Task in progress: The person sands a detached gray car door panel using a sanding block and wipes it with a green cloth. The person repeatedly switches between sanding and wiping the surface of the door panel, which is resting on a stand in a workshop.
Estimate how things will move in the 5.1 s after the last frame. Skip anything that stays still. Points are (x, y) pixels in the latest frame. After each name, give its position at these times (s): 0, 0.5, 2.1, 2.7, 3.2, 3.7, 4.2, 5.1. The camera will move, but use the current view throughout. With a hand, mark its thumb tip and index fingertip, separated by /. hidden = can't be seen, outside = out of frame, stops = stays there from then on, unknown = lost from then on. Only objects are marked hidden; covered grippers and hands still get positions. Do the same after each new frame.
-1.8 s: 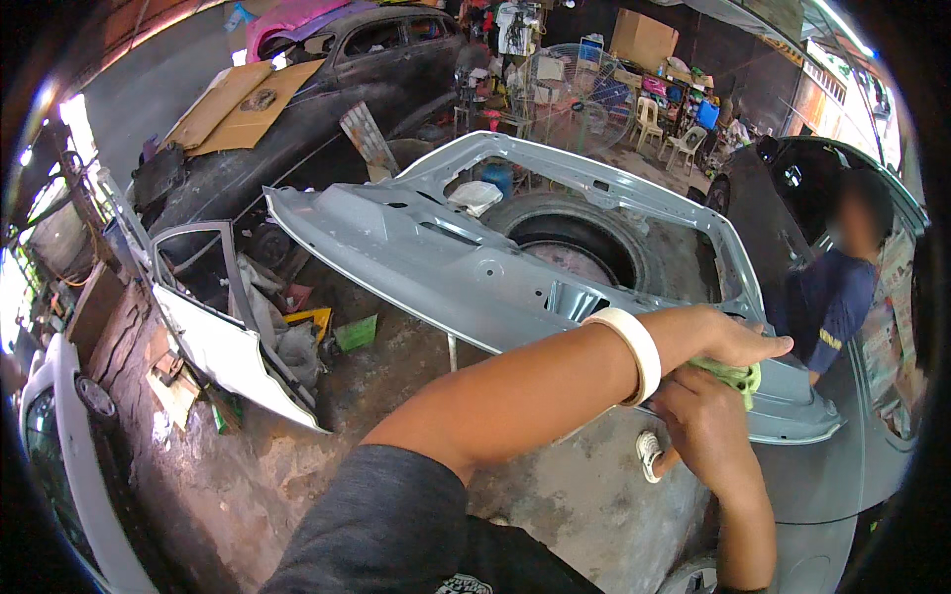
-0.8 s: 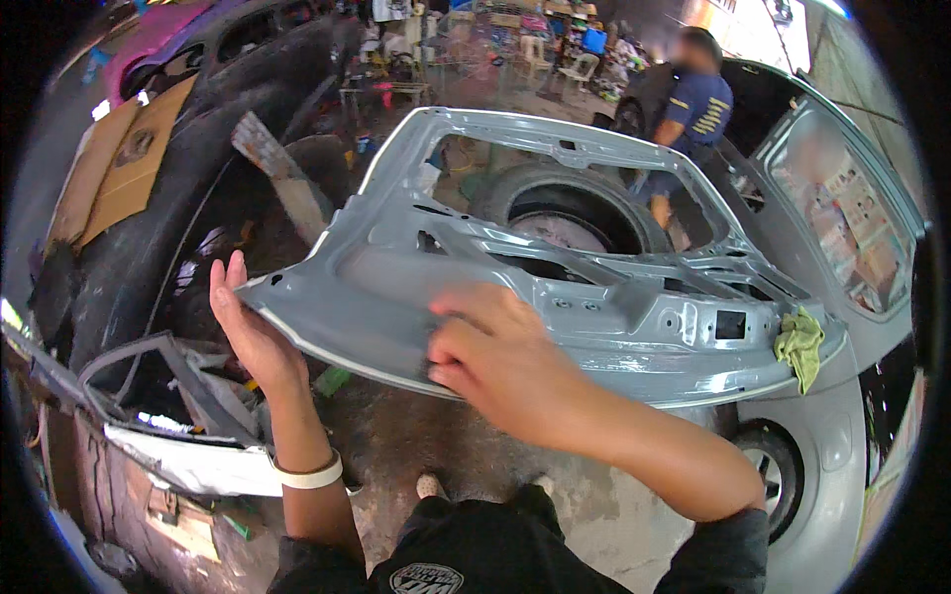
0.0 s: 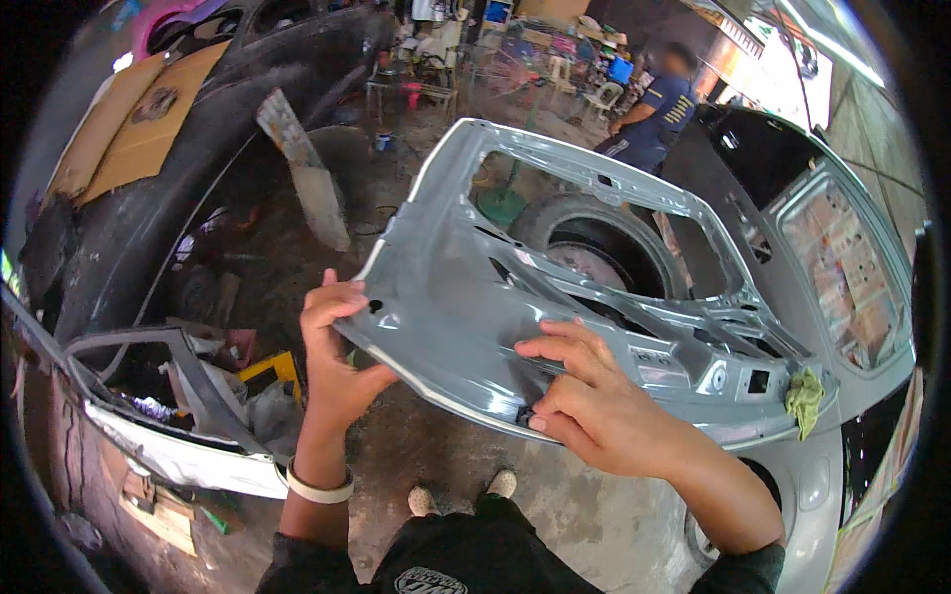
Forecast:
dark sanding block: (528, 417) (551, 423) hidden hidden (698, 408) (590, 385) (725, 386) (733, 399)
left hand: (413, 359)/(354, 304) (410, 359)/(358, 323) (344, 322)/(319, 306) (348, 321)/(324, 299) (360, 339)/(333, 305) (534, 457)/(519, 409) (722, 394)/(702, 380) (729, 399)/(728, 384)
right hand: (530, 422)/(539, 404) (545, 429)/(545, 415) (653, 447)/(653, 412) (727, 430)/(731, 412) (698, 425)/(699, 408) (590, 428)/(613, 385) (720, 448)/(754, 399) (736, 432)/(763, 415)

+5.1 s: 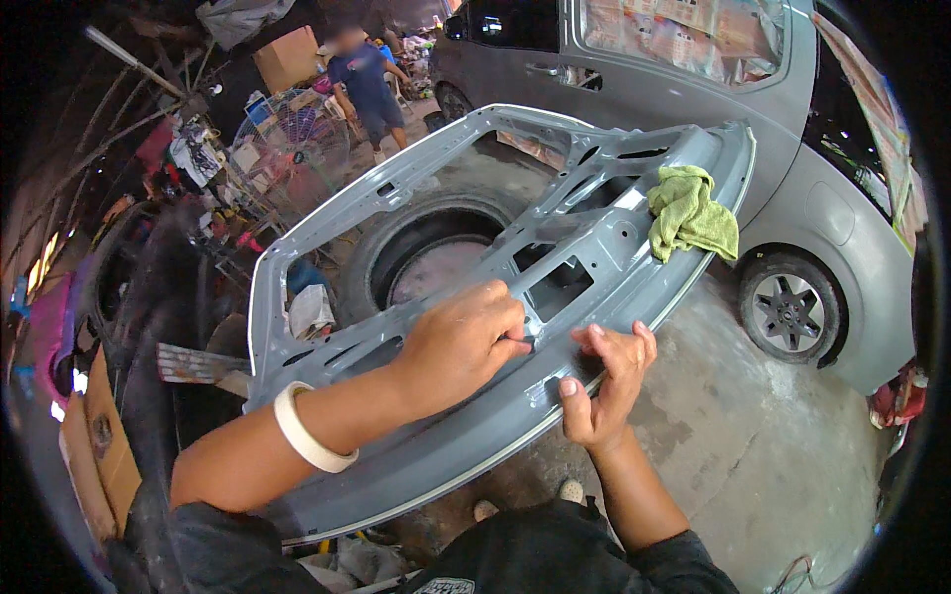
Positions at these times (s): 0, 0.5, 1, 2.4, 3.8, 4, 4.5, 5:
dark sanding block: (526, 345) (498, 353) (489, 325) (470, 355) (584, 240) (571, 272) (498, 339) (555, 326)
left hand: (520, 351)/(499, 340) (502, 352)/(482, 335) (482, 340)/(464, 324) (470, 365)/(459, 345) (596, 247)/(573, 235) (573, 274)/(552, 254) (497, 351)/(492, 334) (554, 334)/(545, 321)
right hand: (561, 380)/(585, 330) (571, 374)/(581, 330) (571, 378)/(578, 335) (571, 383)/(578, 336) (574, 380)/(583, 338) (574, 381)/(582, 341) (574, 379)/(580, 342) (590, 393)/(603, 356)

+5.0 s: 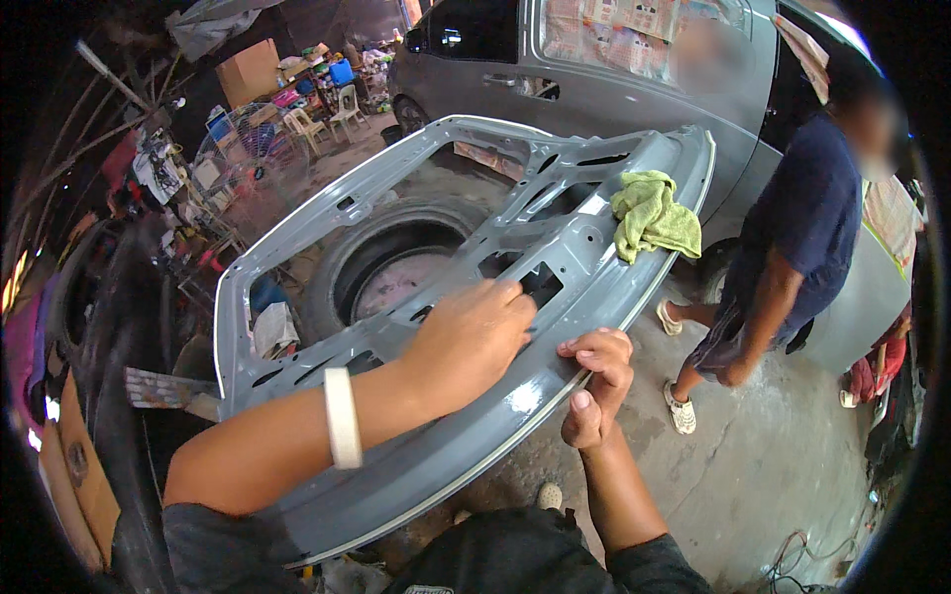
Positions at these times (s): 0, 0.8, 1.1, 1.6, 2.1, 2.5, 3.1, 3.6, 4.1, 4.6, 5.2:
dark sanding block: (528, 331) (409, 412) (370, 456) (389, 535) (416, 402) (413, 445) (286, 460) (282, 499) (280, 535) (281, 541) (293, 534)
left hand: (527, 339)/(518, 327) (414, 415)/(400, 402) (367, 461)/(348, 449) outside/(355, 553) (198, 576)/(184, 539) (208, 563)/(168, 550) (197, 564)/(185, 556) (212, 535)/(172, 539) (212, 543)/(188, 535) stops
right hand: (568, 393)/(578, 356) (579, 389)/(589, 359) (450, 502)/(410, 478) (425, 544)/(375, 516) (441, 411)/(412, 390) (420, 469)/(403, 439) (297, 486)/(287, 452) (257, 574)/(249, 526) (302, 565)/(291, 527) (315, 572)/(299, 537) (326, 564)/(310, 530)

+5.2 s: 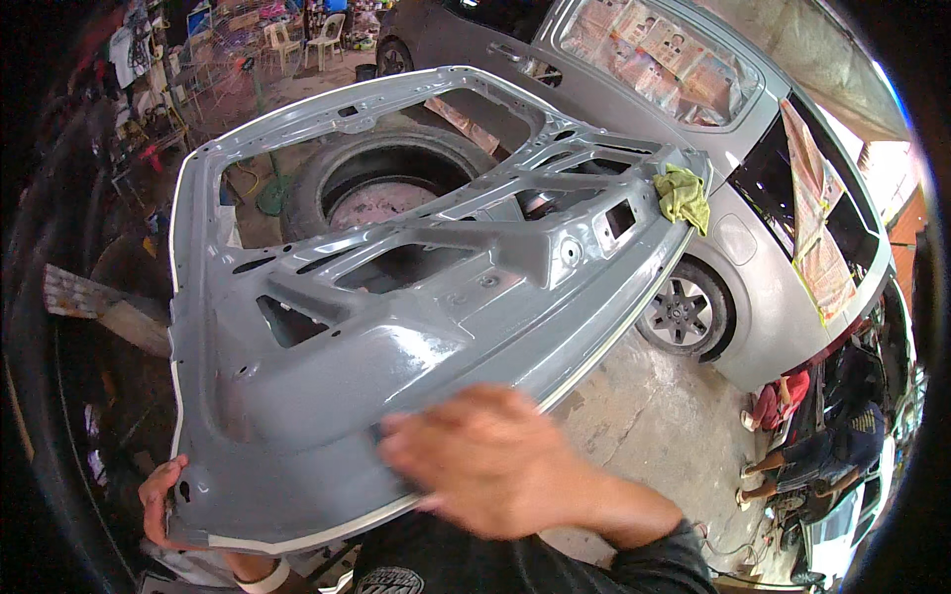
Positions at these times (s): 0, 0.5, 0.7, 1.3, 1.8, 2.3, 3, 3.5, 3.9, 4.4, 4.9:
dark sanding block: (386, 448) (516, 379) (630, 291) (471, 408) (391, 453) (509, 399) (528, 391) (495, 404) (631, 294) (638, 309) (581, 352)
left hand: (199, 506)/(155, 486) (207, 515)/(158, 488) (204, 512)/(160, 485) (200, 497)/(158, 488) (197, 505)/(151, 488) (207, 505)/(157, 498) (198, 493)/(149, 490) (192, 483)/(152, 473) (191, 481)/(155, 467) (188, 486)/(156, 464) (194, 513)/(160, 483)
right hand: (443, 483)/(426, 435) (539, 415)/(529, 371) (635, 307)/(628, 282) (487, 432)/(471, 388) (404, 474)/(398, 437) (515, 434)/(512, 396) (540, 417)/(495, 309) (513, 432)/(469, 329) (633, 314)/(625, 277) (653, 323)/(638, 313) (603, 375)/(587, 362)

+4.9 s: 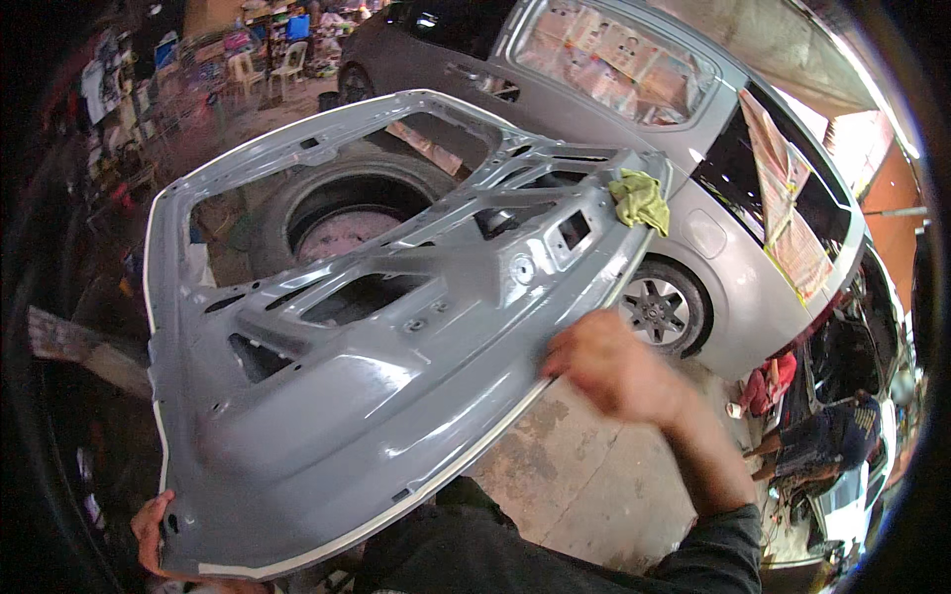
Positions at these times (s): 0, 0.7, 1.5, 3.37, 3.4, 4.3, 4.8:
dark sanding block: (544, 367) (383, 491) (236, 547) hidden hidden hidden (618, 307)
left hand: (186, 542)/(151, 514) (190, 525)/(170, 526) (214, 508)/(178, 518) (183, 527)/(167, 521) (183, 528)/(166, 521) (208, 518)/(155, 525) (176, 516)/(116, 523)
right hand: (568, 387)/(550, 376) (383, 513)/(372, 483) (258, 554)/(247, 537) (323, 572)/(309, 574) (323, 572)/(309, 575) (492, 475)/(474, 467) (626, 318)/(617, 297)

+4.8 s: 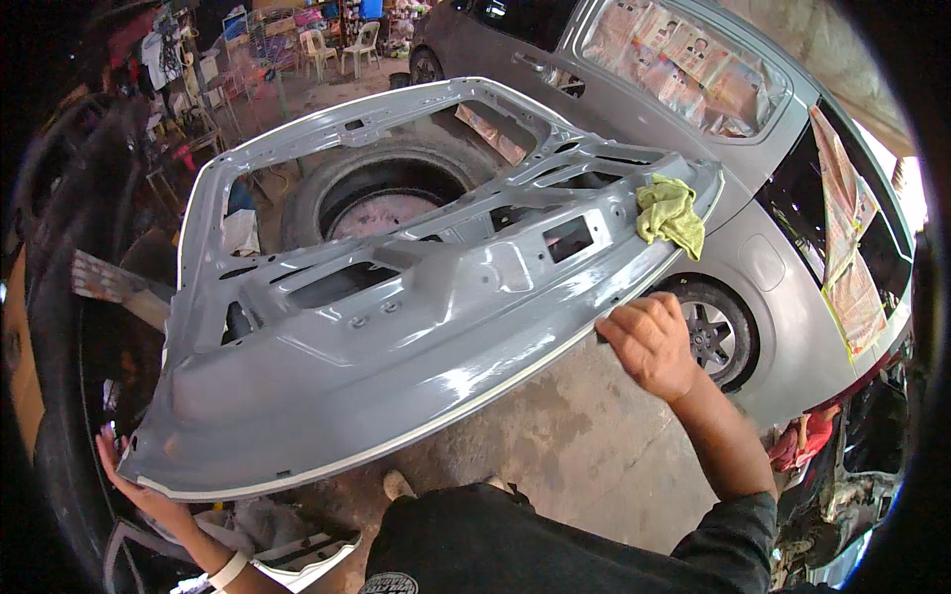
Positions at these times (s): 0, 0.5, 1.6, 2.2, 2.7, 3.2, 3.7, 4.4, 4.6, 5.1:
green cloth: (669, 212) (669, 212) (668, 213) (692, 213) (691, 172) (676, 225) (591, 254) (601, 252) (604, 252) (592, 256)
dark sanding block: (603, 334) (674, 295) (598, 447) (616, 384) (663, 337) (717, 182) hidden hidden hidden hidden
left hand: (149, 445)/(99, 440) (494, 475)/(460, 425) (687, 249)/(677, 200) (709, 238)/(714, 207) (721, 177)/(721, 166) (694, 250)/(699, 217) (612, 277)/(613, 236) (622, 277)/(621, 238) (626, 274)/(626, 235) (614, 283)/(611, 238)
right hand: (614, 348)/(602, 322) (673, 306)/(676, 294) (600, 446)/(600, 444) (615, 381)/(611, 379) (659, 331)/(656, 332) (720, 203)/(721, 188) (680, 266)/(676, 238) (713, 211)/(712, 186) (678, 261)/(674, 229) (711, 209)/(707, 190)

